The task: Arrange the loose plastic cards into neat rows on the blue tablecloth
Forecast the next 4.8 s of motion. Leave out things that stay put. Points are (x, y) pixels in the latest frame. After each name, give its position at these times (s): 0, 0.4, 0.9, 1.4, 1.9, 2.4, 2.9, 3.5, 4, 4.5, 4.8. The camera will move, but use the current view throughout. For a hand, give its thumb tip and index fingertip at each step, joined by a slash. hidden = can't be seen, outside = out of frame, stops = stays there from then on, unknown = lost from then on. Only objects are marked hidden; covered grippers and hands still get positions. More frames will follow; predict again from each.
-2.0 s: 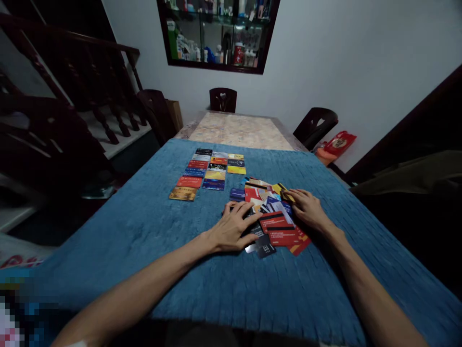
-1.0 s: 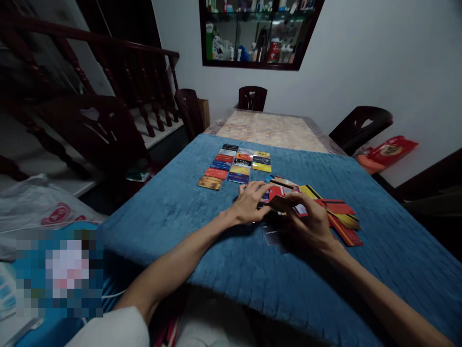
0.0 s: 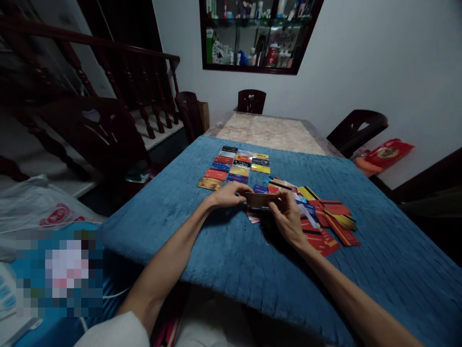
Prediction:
gold plastic card: (260, 200) (258, 198) (249, 194) (230, 177) (213, 178) (210, 183) (209, 185) (209, 185) (209, 183) (212, 183) (215, 183)
left hand: (243, 201)/(255, 199) (244, 198)/(249, 198) (237, 191)/(244, 186) (221, 181)/(223, 168) (206, 183)/(208, 171) (205, 188)/(204, 182) (204, 190)/(203, 186) (204, 188)/(203, 184) (203, 187)/(205, 183) (208, 185)/(207, 180) (216, 188)/(217, 181)
right hand: (270, 201)/(274, 198) (266, 205)/(268, 196) (253, 206)/(256, 189) (233, 186)/(237, 173) (216, 186)/(220, 176) (214, 191)/(217, 180) (215, 191)/(217, 182) (214, 191)/(217, 185) (215, 189)/(217, 186) (221, 185)/(221, 179) (259, 190)/(257, 187)

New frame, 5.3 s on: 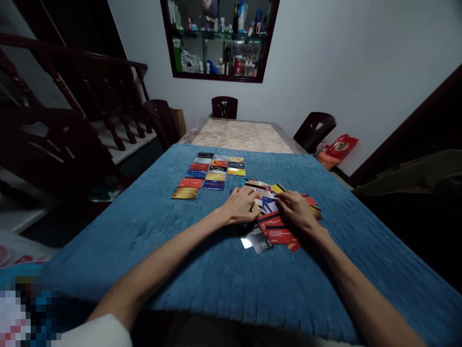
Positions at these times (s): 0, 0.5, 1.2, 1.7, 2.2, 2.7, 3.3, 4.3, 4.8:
dark blue plastic card: (269, 205) (264, 206) (262, 207) (260, 206) (252, 206) (251, 201) (255, 200) (261, 195) (262, 194)
left hand: (261, 209)/(261, 198) (261, 207)/(261, 201) (251, 203)/(249, 204) (248, 200)/(248, 202) (243, 197)/(244, 200) (239, 193)/(240, 199) (243, 192)/(243, 200) (245, 198)/(252, 197) (243, 196)/(249, 195)
right hand: (277, 199)/(272, 199) (267, 203)/(261, 197) (274, 201)/(268, 196) (272, 201)/(268, 195) (258, 212)/(254, 202) (258, 215)/(253, 199) (269, 203)/(259, 198) (270, 198)/(267, 193) (269, 202)/(267, 187)

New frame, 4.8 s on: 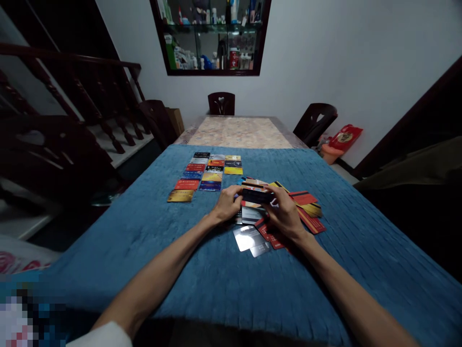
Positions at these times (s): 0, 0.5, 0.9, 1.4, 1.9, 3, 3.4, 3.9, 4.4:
dark blue plastic card: (256, 196) (254, 195) (254, 195) (249, 196) (221, 186) (190, 172) (190, 175) stops
left hand: (239, 197)/(245, 196) (239, 196)/(244, 197) (239, 196)/(245, 188) (234, 203)/(244, 186) (210, 192)/(217, 175) (180, 178)/(188, 170) (180, 179)/(189, 174) (184, 181)/(190, 177) (185, 181)/(190, 180)
right hand: (265, 202)/(263, 187) (264, 203)/(262, 186) (264, 201)/(262, 188) (256, 205)/(258, 188) (232, 192)/(230, 177) (195, 177)/(197, 167) (193, 180)/(197, 169) (195, 181)/(198, 174) (197, 180)/(199, 175)

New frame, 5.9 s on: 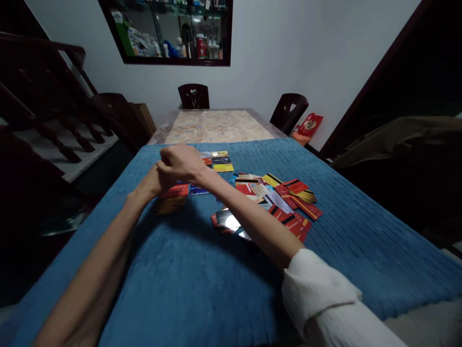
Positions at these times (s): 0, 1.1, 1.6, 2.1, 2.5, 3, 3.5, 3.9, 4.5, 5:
red card with black stripe: (292, 225) (292, 225) (292, 225) (292, 225) (268, 219) (261, 211) (275, 194) (268, 202) (259, 204) (256, 206)
right hand: (160, 163)/(166, 166) (272, 197)/(279, 205) (269, 202)/(275, 210) (269, 204)/(272, 210) (271, 223)/(263, 207) (265, 213)/(259, 211) (273, 200)/(277, 186) (267, 204)/(271, 184) (265, 210)/(261, 192) (264, 210)/(260, 189)

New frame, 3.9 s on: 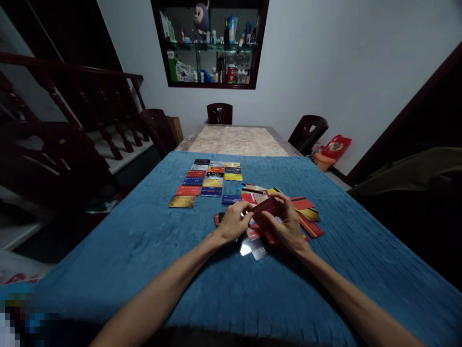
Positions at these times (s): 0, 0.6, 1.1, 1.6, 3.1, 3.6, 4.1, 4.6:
red card with black stripe: (265, 209) (256, 209) (254, 211) (249, 209) (197, 170) (197, 171) stops
left hand: (251, 213)/(255, 214) (243, 205)/(249, 205) (241, 205)/(248, 205) (239, 209)/(245, 199) (190, 174)/(195, 168) (189, 176)/(196, 172) stops
right hand: (264, 211)/(270, 193) (262, 217)/(259, 199) (262, 216)/(259, 197) (257, 216)/(254, 198) (203, 175)/(203, 168) (202, 176)/(202, 172) stops

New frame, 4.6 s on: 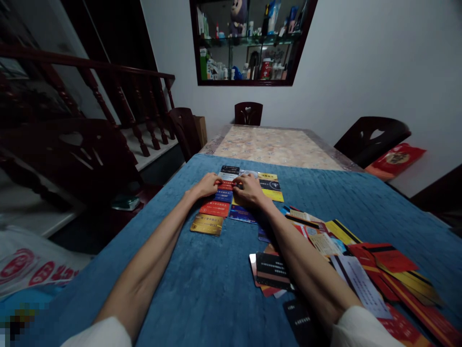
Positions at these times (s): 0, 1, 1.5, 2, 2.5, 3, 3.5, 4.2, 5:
red card with black stripe: (313, 293) (313, 293) (313, 293) (313, 293) (313, 293) (318, 293) (310, 284) (303, 266) (304, 263)
left hand: (216, 184)/(223, 184) (214, 184)/(219, 183) (215, 180)/(218, 180) (237, 176)/(241, 177) (277, 216)/(280, 218) (319, 299)/(314, 279) (319, 324)/(311, 287) (295, 276)/(301, 274) (302, 271)/(323, 265)
right hand: (234, 187)/(232, 184) (235, 190)/(232, 188) (238, 172)/(230, 172) (250, 164)/(240, 165) (304, 219)/(294, 222) (340, 288)/(328, 280) (331, 312)/(315, 284) (325, 286)/(309, 277) (322, 281)/(307, 272)

